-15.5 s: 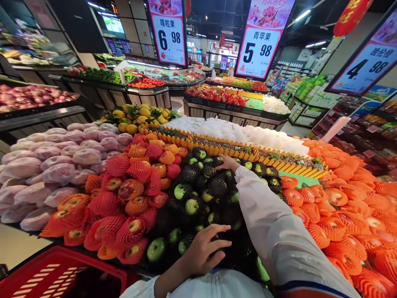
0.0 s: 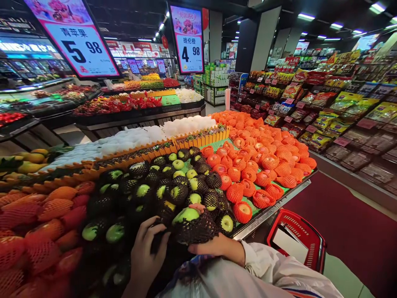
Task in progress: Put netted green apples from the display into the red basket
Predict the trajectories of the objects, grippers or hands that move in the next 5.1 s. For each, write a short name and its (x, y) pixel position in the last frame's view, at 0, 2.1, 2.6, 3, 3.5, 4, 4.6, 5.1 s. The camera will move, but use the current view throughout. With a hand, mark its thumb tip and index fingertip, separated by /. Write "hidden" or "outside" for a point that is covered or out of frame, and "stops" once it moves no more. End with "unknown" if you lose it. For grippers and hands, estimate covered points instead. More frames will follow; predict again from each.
bunch of black foam nets: (163, 248) hidden (177, 254) (178, 252) (181, 255) (172, 251) (158, 254) (164, 236)
green apple in black net: (189, 224) (167, 227) (182, 221) (182, 217) (183, 222) (195, 163) (194, 154) (194, 151)
right hand: (182, 244)/(180, 221) (185, 234)/(185, 215) (186, 244)/(194, 206) (190, 235)/(194, 204) (184, 252)/(189, 198) (190, 169)/(197, 156) (188, 166)/(187, 157) (186, 167)/(187, 159)

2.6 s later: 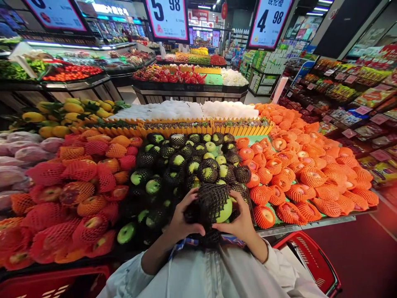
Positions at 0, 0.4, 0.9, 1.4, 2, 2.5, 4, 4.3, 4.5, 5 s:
bunch of black foam nets: (203, 230) (204, 229) (202, 231) (198, 225) (185, 221) (191, 208) (189, 219) (188, 218) (190, 216) (191, 216)
green apple in black net: (216, 204) (217, 200) (213, 204) (232, 151) (228, 141) stops
left hand: (205, 233)/(202, 198) (204, 216)/(198, 214) (204, 214)/(197, 203) (204, 209)/(198, 211) (189, 206)/(184, 210) (194, 198)/(189, 202) (193, 207)/(188, 209) (192, 207)/(187, 209) (193, 205)/(188, 207) (194, 203)/(190, 205)
right hand: (211, 225)/(225, 193) (219, 220)/(225, 192) (210, 232)/(221, 184) (226, 156)/(235, 145) (218, 151)/(219, 143) (216, 151)/(219, 144) (211, 157)/(213, 154) (214, 158)/(215, 156) (221, 157)/(218, 157) (225, 164)/(219, 156)

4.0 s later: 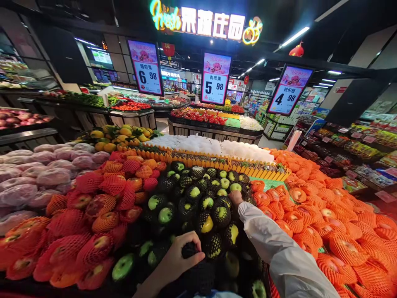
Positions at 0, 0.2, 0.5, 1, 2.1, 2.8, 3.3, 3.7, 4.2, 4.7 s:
bunch of black foam nets: (197, 270) (196, 268) (199, 265) (200, 266) (200, 263) (215, 258) (216, 269) (217, 264) (213, 275) (218, 283)
green apple: (235, 188) (235, 188) (235, 188) (235, 188) (259, 221) (259, 267) (254, 274) (249, 269) (237, 273) (238, 261)
left hand: (204, 253)/(198, 255) (202, 253)/(197, 254) (204, 250)/(198, 252) (206, 249)/(200, 250) (196, 241)/(196, 236) (205, 243)/(208, 238) (224, 265)/(220, 253) (213, 245)/(208, 257) (222, 269)/(220, 278) (234, 290)/(226, 282)
right hand: (224, 195)/(227, 192) (227, 197)/(228, 194) (234, 197)/(230, 196) (238, 207)/(232, 196) (268, 217)/(248, 208) (274, 260)/(240, 248) (268, 276)/(240, 250) (257, 279)/(241, 254) (238, 282)/(232, 263) (234, 264)/(236, 259)

